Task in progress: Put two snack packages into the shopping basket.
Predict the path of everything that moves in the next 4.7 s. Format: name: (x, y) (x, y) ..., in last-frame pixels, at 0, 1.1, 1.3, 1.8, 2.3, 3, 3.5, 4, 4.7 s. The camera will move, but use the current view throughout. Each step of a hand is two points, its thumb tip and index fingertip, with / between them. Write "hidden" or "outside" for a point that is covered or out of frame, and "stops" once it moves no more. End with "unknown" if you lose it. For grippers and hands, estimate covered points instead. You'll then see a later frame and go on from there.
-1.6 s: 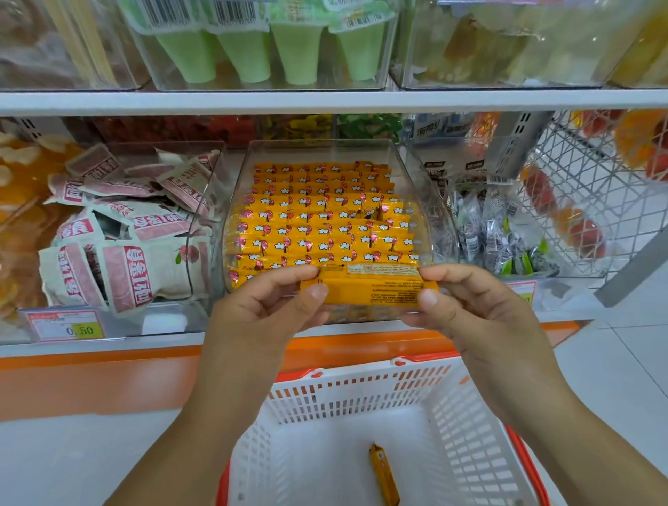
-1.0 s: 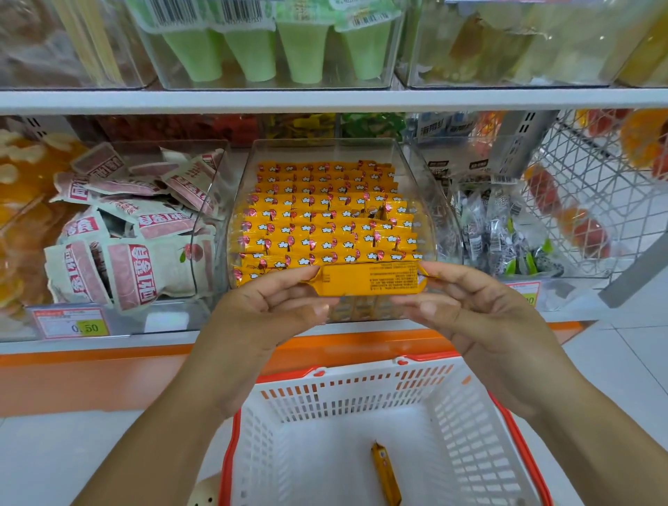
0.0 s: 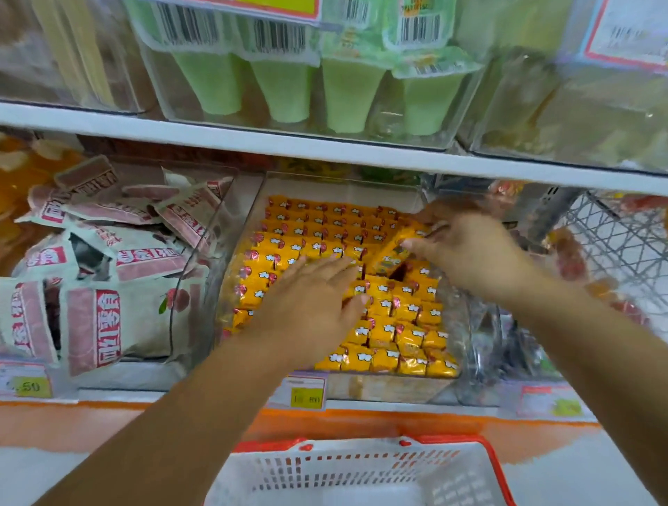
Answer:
orange snack bar package: hidden (421, 266) (443, 321) (427, 438) (423, 389) (419, 385) (416, 380) (417, 391) (417, 385)
left hand: (365, 291)/(361, 257) (409, 302)/(394, 241) (427, 341)/(428, 282) (357, 423)/(364, 386) (339, 388)/(367, 346) (342, 354)/(352, 334) (330, 370)/(351, 355) (336, 362)/(340, 381) (342, 378)/(357, 343)
right hand: (400, 239)/(407, 221) (448, 260)/(449, 259) (513, 334)/(535, 343) (526, 487)/(493, 430) (517, 440)/(476, 379) (495, 452)/(477, 393) (500, 409)/(465, 375) (509, 420)/(485, 409) (507, 423)/(470, 371)

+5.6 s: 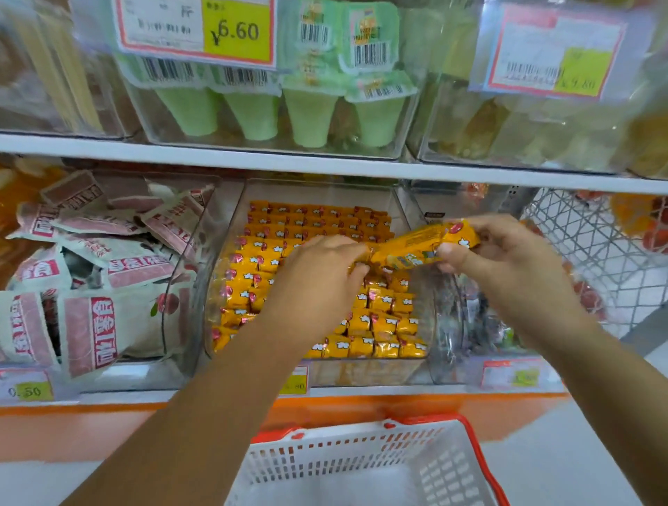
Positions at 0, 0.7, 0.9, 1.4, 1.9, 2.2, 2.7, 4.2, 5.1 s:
orange snack bar package: (420, 246) (373, 265) hidden hidden hidden hidden hidden hidden hidden
orange snack bar package: hidden hidden hidden hidden (414, 275) (415, 375) (395, 404) (373, 376) (375, 377)
left hand: (366, 261)/(368, 236) (349, 287)/(356, 260) (352, 287)/(356, 258) (387, 282)/(385, 254) (392, 289)/(384, 244) (364, 362)/(360, 342) (327, 403)/(349, 366) (308, 366)/(321, 352) (312, 352)/(317, 341)
right hand: (440, 244)/(444, 232) (367, 255)/(368, 254) (364, 272)/(366, 269) (381, 245)/(387, 236) (457, 282)/(450, 273) (475, 392)/(478, 393) (474, 428)/(436, 375) (442, 404)/(424, 363) (446, 395)/(442, 374)

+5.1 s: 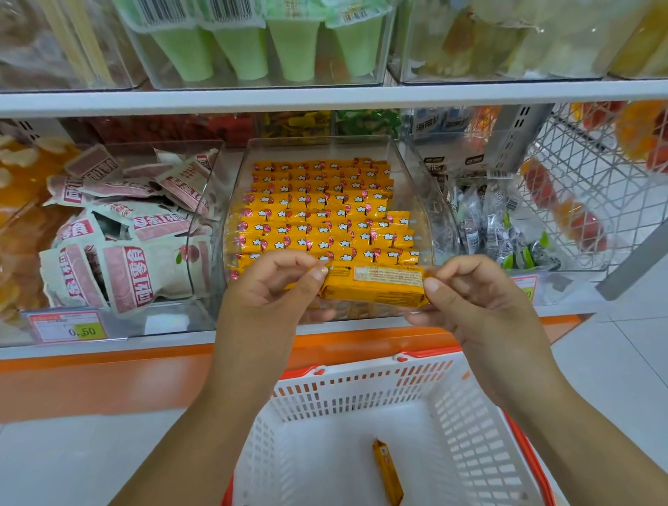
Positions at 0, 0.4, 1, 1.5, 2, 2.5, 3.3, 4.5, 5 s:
orange snack bar package: (375, 285) (377, 280) (385, 276) (417, 181) (388, 204) hidden hidden hidden hidden
orange snack bar package: hidden hidden hidden hidden hidden hidden (407, 260) (394, 285) (385, 278)
left hand: (318, 272)/(321, 261) (318, 285)/(327, 259) (332, 276)/(337, 286) (371, 204)/(373, 181) (366, 203)/(371, 212) (371, 217)/(380, 201) (353, 264)/(369, 242) (334, 288)/(349, 285) (326, 273)/(333, 250)
right hand: (435, 288)/(434, 279) (434, 290)/(426, 273) (442, 278)/(447, 290) (429, 182)/(436, 161) (384, 196)/(375, 192) (368, 182)/(378, 184) (472, 256)/(469, 260) (459, 288)/(462, 296) (451, 281)/(434, 269)

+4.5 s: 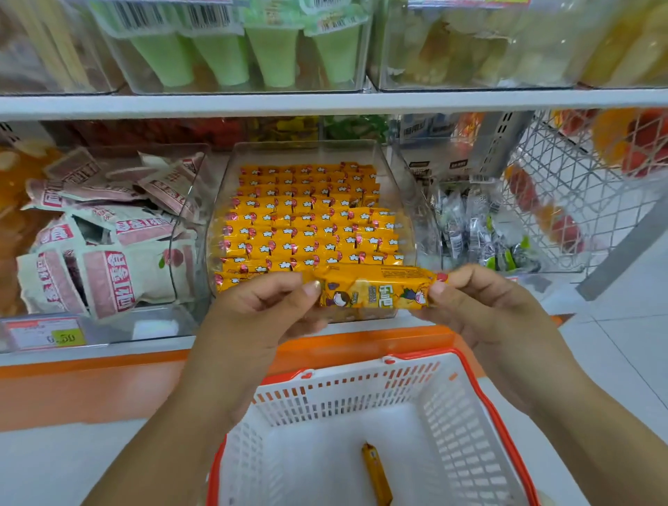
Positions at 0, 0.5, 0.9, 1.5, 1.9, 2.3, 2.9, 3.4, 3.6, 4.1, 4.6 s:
orange snack bar package: (374, 288) (365, 281) (361, 280) (365, 277) (362, 281) (358, 283) (378, 273) (384, 171) (372, 177) (371, 174) (374, 184)
left hand: (315, 291)/(330, 288) (306, 276)/(314, 254) (302, 280)/(309, 250) (304, 284)/(316, 261) (301, 275)/(307, 259) (315, 287)/(317, 256) (326, 258)/(336, 282) (358, 222)/(346, 188) (356, 226)/(348, 196) (364, 221)/(356, 191) (396, 231)/(392, 211)
right hand: (435, 291)/(440, 298) (427, 283)/(413, 272) (425, 296)/(408, 275) (424, 278)/(418, 286) (424, 291)/(426, 284) (411, 294)/(400, 267) (410, 268)/(400, 269) (390, 174)/(387, 157) (371, 174)/(367, 156) (369, 167)/(361, 154) (373, 179)/(366, 162)

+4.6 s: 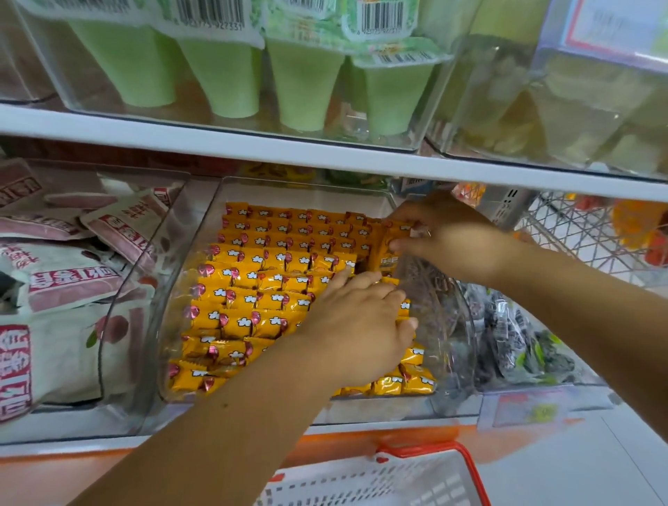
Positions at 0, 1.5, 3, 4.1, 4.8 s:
orange snack bar package: hidden (358, 261) (397, 467) (395, 431) (394, 446)
left hand: (415, 313)/(407, 282) (357, 299)/(329, 229) (307, 416)/(358, 464) (298, 426)/(317, 396) (302, 410)/(309, 444)
right hand: (387, 241)/(380, 219) (388, 260)/(380, 257) (512, 504)/(511, 495) (500, 470)/(463, 418) (513, 477)/(473, 450)

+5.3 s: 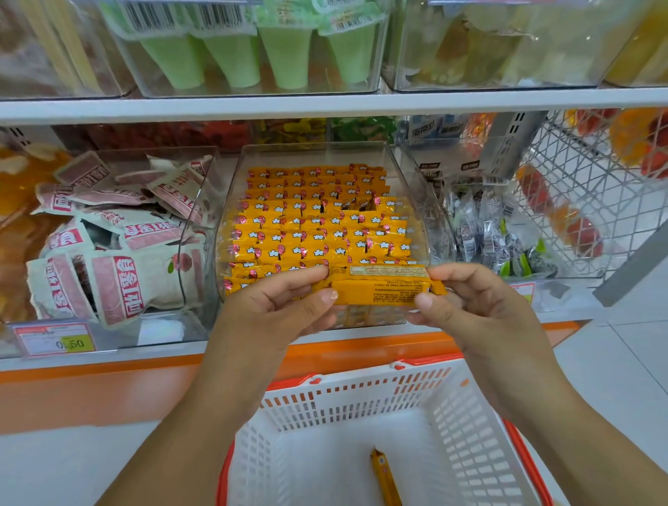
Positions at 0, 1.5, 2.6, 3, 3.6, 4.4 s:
orange snack bar package: (379, 286) (366, 182) hidden hidden hidden hidden
orange snack bar package: hidden hidden (331, 207) (347, 224) (382, 318) (369, 285)
left hand: (327, 296)/(329, 266) (350, 231)/(333, 195) (343, 237)/(335, 206) (323, 245)/(323, 214) (332, 334)/(334, 307) (307, 287)/(322, 288)
right hand: (431, 306)/(422, 277) (371, 182)/(368, 164) (327, 192)/(331, 195) (394, 217)/(382, 210) (441, 317)/(428, 290) (431, 281)/(419, 299)

